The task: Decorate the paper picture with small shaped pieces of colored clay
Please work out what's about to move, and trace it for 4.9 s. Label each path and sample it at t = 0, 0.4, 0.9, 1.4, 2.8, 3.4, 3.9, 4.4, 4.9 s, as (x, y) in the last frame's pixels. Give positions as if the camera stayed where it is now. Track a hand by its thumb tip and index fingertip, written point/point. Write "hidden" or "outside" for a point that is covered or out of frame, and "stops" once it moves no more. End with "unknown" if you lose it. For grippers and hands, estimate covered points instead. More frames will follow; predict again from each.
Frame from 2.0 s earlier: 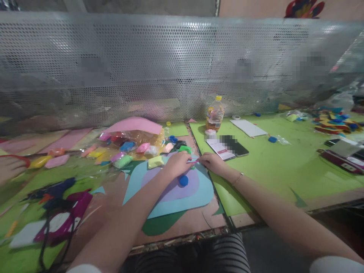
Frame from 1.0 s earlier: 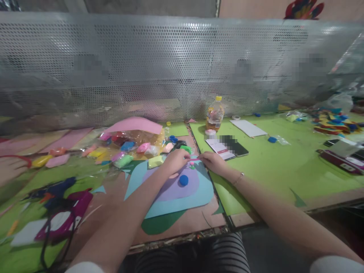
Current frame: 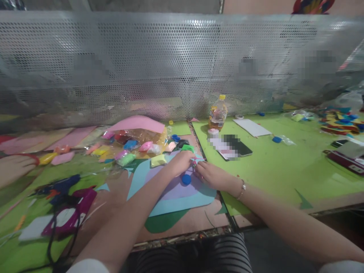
left hand: (191, 162)/(195, 164) (192, 162)/(195, 164) (192, 162)/(195, 165) (191, 162)/(194, 166) (188, 165)/(193, 166) (189, 160)/(194, 157) (190, 158)/(193, 160) (191, 160)/(191, 164) (191, 161)/(192, 164)
right hand: (198, 175)/(196, 175) (197, 175)/(195, 173) (198, 175)/(196, 173) (198, 175)/(196, 173) (200, 159)/(197, 163) (207, 158)/(201, 159) (205, 162)/(200, 163) (203, 164)/(202, 166) (203, 165)/(203, 166)

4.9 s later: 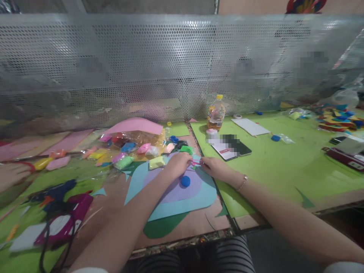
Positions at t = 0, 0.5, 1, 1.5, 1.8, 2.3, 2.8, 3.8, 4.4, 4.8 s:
right hand: (202, 166)/(202, 167) (202, 166)/(203, 169) (202, 166)/(202, 168) (202, 166)/(203, 168) (202, 166)/(203, 168) (204, 161)/(201, 163) (204, 159)/(198, 159) (204, 162)/(195, 154) stops

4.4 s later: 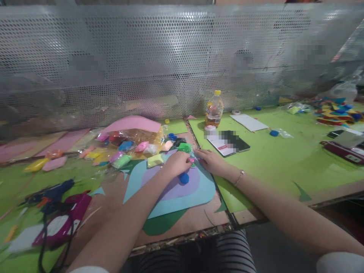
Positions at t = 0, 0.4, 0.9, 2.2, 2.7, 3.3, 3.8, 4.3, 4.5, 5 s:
pink plastic clay sculpting tool: (192, 161) (191, 160) (192, 160) (194, 160) (194, 159) (194, 160) (192, 160) (194, 161) (194, 161) (202, 160)
left hand: (190, 163)/(187, 166) (189, 162)/(186, 166) (189, 161)/(187, 165) (193, 163)/(193, 163) (194, 162)/(192, 164) (194, 167)/(192, 164) (193, 164)/(193, 163) (192, 163)/(196, 163) (191, 163)/(196, 164) (191, 162)/(196, 159)
right hand: (202, 160)/(193, 152) (201, 160)/(193, 150) (201, 160)/(193, 149) (202, 159)/(195, 152) (199, 159)/(197, 155) (200, 159)/(196, 154) (201, 152)/(199, 150) (207, 156)/(204, 157) (209, 159)/(204, 159) (213, 163)/(215, 164)

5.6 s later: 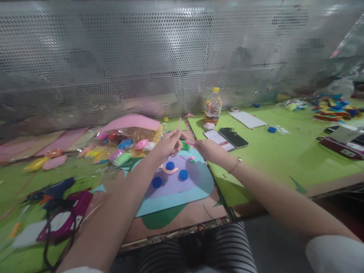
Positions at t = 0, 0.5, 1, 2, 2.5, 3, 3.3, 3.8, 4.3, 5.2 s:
pink plastic clay sculpting tool: (191, 143) (182, 140) (201, 146) (198, 153) stops
left hand: (183, 131)/(186, 139) (181, 148)/(183, 156) (239, 231)/(236, 202) (230, 222)/(239, 214) (231, 224)/(239, 215) (219, 199)/(220, 189) (199, 169)/(198, 162) stops
right hand: (197, 147)/(198, 151) (183, 145)/(174, 143) (199, 137)/(200, 143) (195, 147)/(200, 150) stops

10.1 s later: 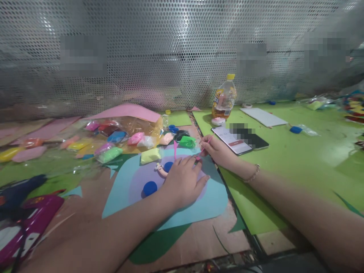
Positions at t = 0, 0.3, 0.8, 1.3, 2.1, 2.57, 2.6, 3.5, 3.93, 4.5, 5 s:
right hand: (202, 143)/(202, 146) (202, 144)/(202, 146) (204, 142)/(204, 144) (203, 147)/(205, 154) (202, 147)/(200, 152) (200, 148)/(205, 160) (200, 148)/(204, 160) (202, 148)/(203, 160) (201, 148)/(203, 159) (202, 144)/(205, 155) (202, 146)/(204, 156)

